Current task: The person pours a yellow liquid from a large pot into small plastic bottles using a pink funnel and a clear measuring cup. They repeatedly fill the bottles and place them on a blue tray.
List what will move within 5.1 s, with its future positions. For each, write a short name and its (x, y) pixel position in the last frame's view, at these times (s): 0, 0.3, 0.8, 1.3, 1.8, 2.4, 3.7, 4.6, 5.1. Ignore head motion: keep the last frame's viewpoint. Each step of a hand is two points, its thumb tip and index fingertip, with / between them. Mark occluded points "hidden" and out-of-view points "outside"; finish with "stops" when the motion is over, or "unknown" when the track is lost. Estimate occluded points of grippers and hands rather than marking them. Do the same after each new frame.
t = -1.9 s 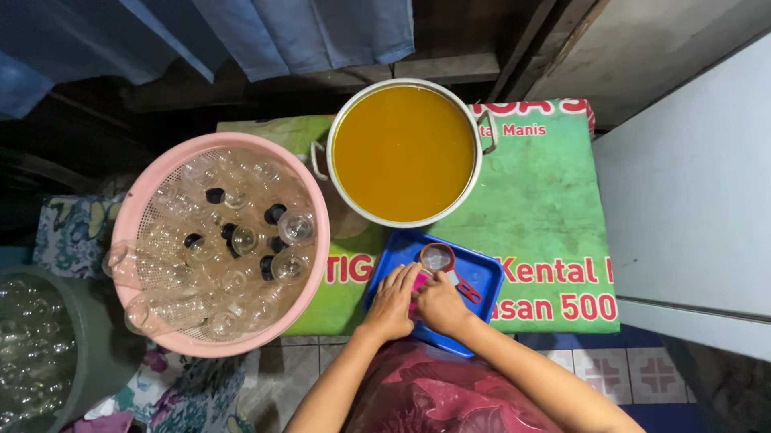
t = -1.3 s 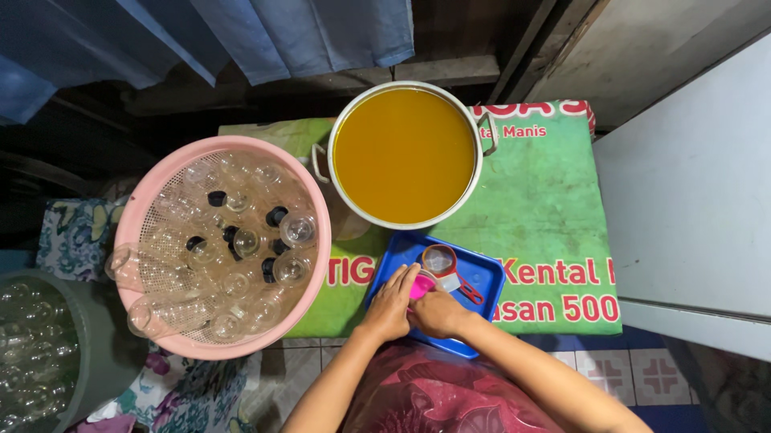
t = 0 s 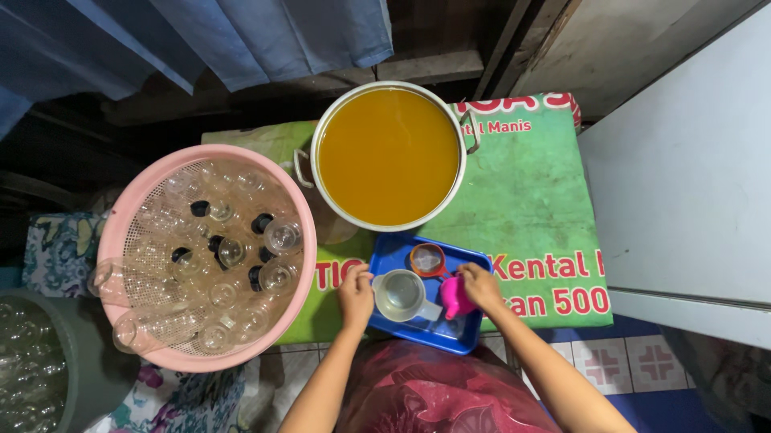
pink funnel: (455, 296) (432, 301) (432, 301) (432, 301) (432, 301) (432, 301) (427, 278) (412, 264) (332, 284)
small red strainer: (428, 260) (430, 271) (419, 253) (386, 263) stops
blue plastic tray: (426, 292) (429, 297) (403, 283) (370, 289) stops
clear plastic bottle: (277, 277) (277, 277) (277, 277) (277, 277) (277, 277) (249, 273) (316, 300) (345, 334) (335, 326)
left hand: (364, 276)/(366, 268) (372, 305)/(365, 299) (355, 311)/(350, 312) (341, 315)/(337, 311) (287, 337)/(298, 331) (206, 336)/(202, 329) (323, 315)/(298, 248) (367, 322)/(355, 294) (354, 314)/(350, 288)
right hand: (465, 270)/(461, 267) (451, 290)/(453, 282) (441, 274)/(441, 264) (441, 280)/(436, 269) (319, 306)/(308, 287) (242, 294)/(229, 251) (444, 277)/(438, 260) (382, 292)/(379, 270) (336, 336)/(346, 261)

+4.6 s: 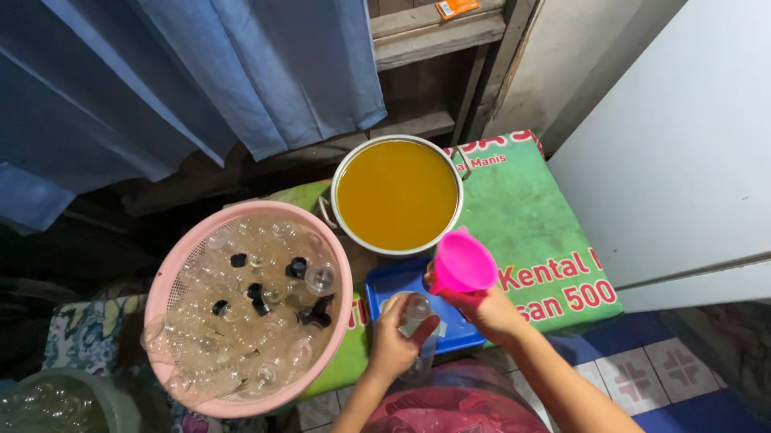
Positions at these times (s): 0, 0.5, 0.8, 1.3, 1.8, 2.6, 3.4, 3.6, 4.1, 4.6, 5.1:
pink funnel: (464, 265) (403, 290) (386, 305) (353, 300) (359, 284) (388, 269) (390, 271) (385, 270) (383, 272) (388, 270) (394, 282)
clear measuring cup: (423, 315) (423, 315) (423, 315) (407, 314) (438, 264) (423, 171) (416, 205) (406, 209) (414, 217) (435, 244) (433, 276)
clear plastic bottle: (418, 337) (405, 334) (387, 342) (370, 337) (377, 323) (402, 308) (405, 312) (399, 310) (391, 309) (386, 302) (387, 313)
left hand: (437, 319)/(421, 298) (422, 318)/(415, 297) (405, 317)/(395, 290) (379, 320)/(364, 295) (386, 301)/(375, 284) (409, 283)/(393, 263) (412, 286)/(396, 267) (408, 286)/(393, 270) (402, 287)/(392, 271) (406, 289)/(391, 271) (411, 295)/(396, 272)
right hand: (443, 294)/(434, 279) (417, 331)/(412, 269) (423, 320)/(409, 265) (421, 320)/(432, 307) (465, 259)/(459, 251) (433, 205)/(414, 190) (428, 213)/(413, 200) (428, 207)/(420, 188) (443, 209)/(437, 193) (470, 233)/(462, 214) (469, 265)/(457, 242)

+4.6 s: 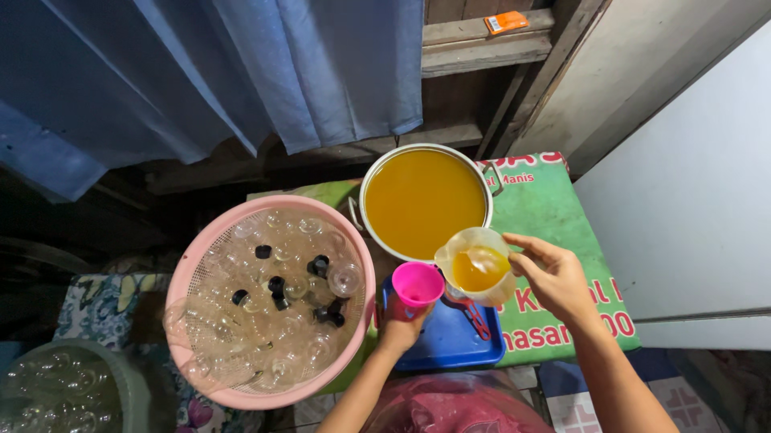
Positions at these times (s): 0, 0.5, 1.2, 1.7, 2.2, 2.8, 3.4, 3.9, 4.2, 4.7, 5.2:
pink funnel: (418, 284) (422, 297) (425, 298) (424, 300) (424, 300) (425, 300) (425, 302) (424, 303) (427, 309) (413, 308) (413, 306)
clear measuring cup: (478, 266) (482, 301) (474, 309) (470, 311) (468, 312) (466, 312) (467, 311) (479, 307) (487, 318) (448, 331) (455, 332)
clear plastic bottle: (412, 316) (412, 327) (412, 328) (413, 330) (412, 331) (412, 331) (413, 332) (411, 331) (404, 327) (399, 333) (401, 333)
left hand: (433, 305)/(419, 285) (437, 311)/(423, 286) (438, 313)/(430, 294) (439, 317)/(430, 294) (438, 316)/(430, 295) (441, 316)/(431, 296) (441, 316)/(432, 297) (430, 318)/(422, 295) (423, 316)/(416, 297) stops
right hand: (513, 258)/(505, 237) (517, 292)/(505, 267) (499, 304)/(491, 279) (497, 305)/(489, 283) (495, 305)/(486, 283) (493, 304)/(484, 283) (490, 302)/(481, 284) (503, 292)/(497, 276) (506, 309)/(500, 297) (465, 325)/(458, 314) (483, 316)/(467, 318)

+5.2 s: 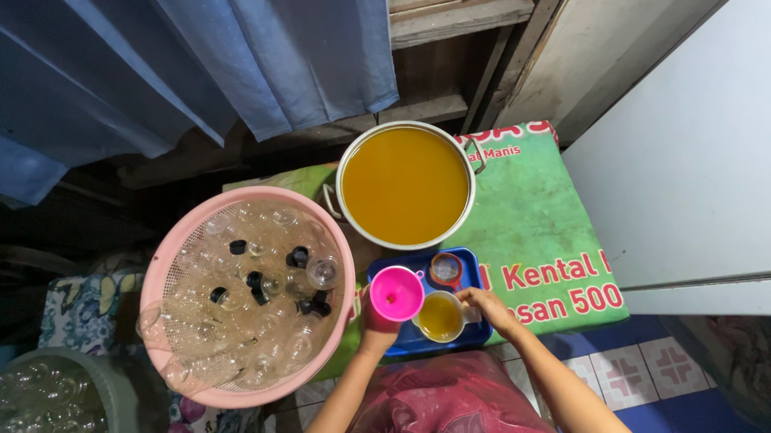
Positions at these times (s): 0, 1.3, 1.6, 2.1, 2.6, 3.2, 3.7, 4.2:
pink funnel: (396, 293) (402, 293) (401, 293) (396, 290) (403, 290) (413, 286) stops
clear measuring cup: (440, 316) (441, 320) (441, 320) (442, 309) (469, 293) (441, 310) (432, 331) (447, 328)
small red strainer: (446, 268) (495, 270) (494, 272) (494, 272) (494, 272) hidden hidden hidden
left hand: (403, 305)/(395, 285) (410, 304)/(402, 286) (409, 303)/(401, 286) (404, 300)/(393, 282) (410, 299)/(397, 279) (429, 305)/(421, 278) (424, 310)/(414, 280) (422, 310)/(415, 283)
right hand: (471, 297)/(455, 299) (505, 299)/(509, 283) (462, 307)/(467, 310) (469, 304)/(474, 315) (516, 275)/(532, 289) (518, 273)/(538, 280) (510, 274)/(527, 272) (502, 270)/(523, 263)

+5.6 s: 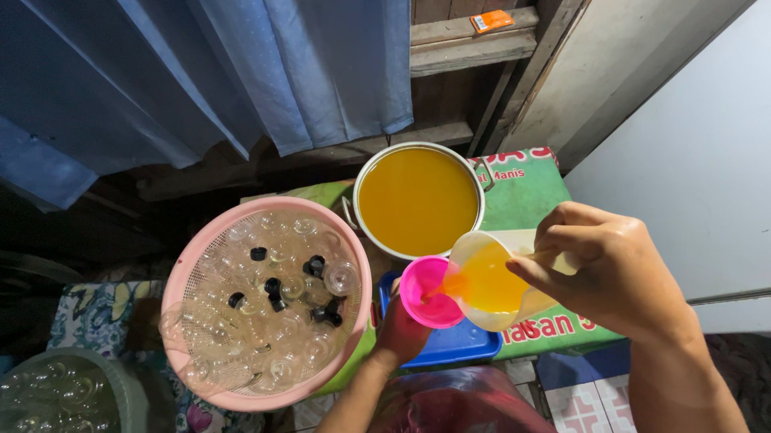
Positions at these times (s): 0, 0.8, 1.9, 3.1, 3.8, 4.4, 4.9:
clear measuring cup: (500, 279) (498, 280) (497, 281) (496, 282) (492, 282) (488, 283) (485, 285)
left hand: (440, 309)/(434, 281) (442, 308)/(437, 281) (444, 310)/(439, 283) (447, 313)/(442, 282) (451, 309)/(448, 282) stops
right hand: (512, 264)/(536, 259) (508, 263)/(537, 263) (508, 267)/(538, 269) (504, 273)/(523, 270) (492, 276)/(515, 271) (484, 279)/(510, 273) (486, 286)/(501, 277)

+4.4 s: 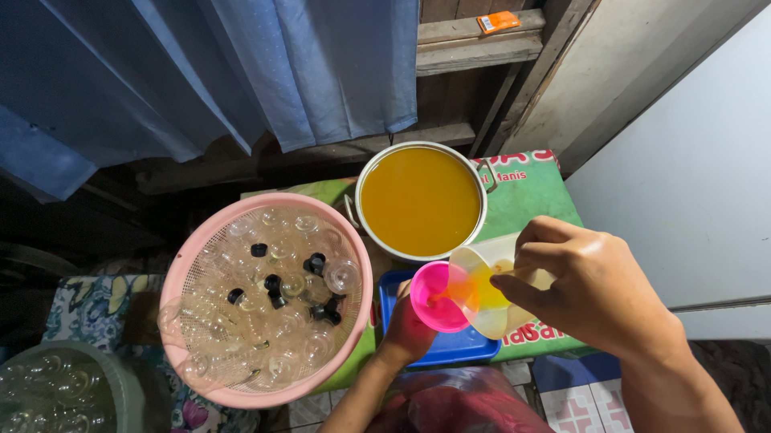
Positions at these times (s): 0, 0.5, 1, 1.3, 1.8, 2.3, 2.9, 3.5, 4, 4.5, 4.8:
pink funnel: (443, 297) (444, 298) (446, 299) (448, 300) (448, 302) (447, 304) (431, 302) (460, 282) (462, 278) (414, 288) (399, 268)
clear measuring cup: (498, 285) (495, 287) (494, 290) (495, 292) (497, 286) (498, 284) (503, 254) hidden hidden hidden (436, 225)
clear plastic bottle: (420, 328) (420, 328) (422, 329) (422, 331) (423, 331) (423, 331) (404, 330) (420, 310) (416, 304) (392, 329) (386, 315)
left hand: (454, 310)/(453, 283) (455, 311)/(456, 287) (454, 311)/(454, 287) (457, 313)/(455, 288) (456, 317)/(455, 292) (458, 316)/(455, 293) (432, 311)/(433, 290) (458, 312)/(464, 290) (457, 343)/(438, 248) (432, 317)/(424, 289) (434, 315)/(425, 287)
right hand: (494, 281)/(520, 276) (496, 288)/(511, 280) (488, 293)/(505, 284) (490, 296)/(499, 285) (483, 308)/(489, 296) (483, 312)/(482, 300) (548, 254)/(537, 263) (446, 293)/(430, 291) (441, 280)/(424, 272) (434, 277)/(420, 272) (451, 241)/(454, 241)

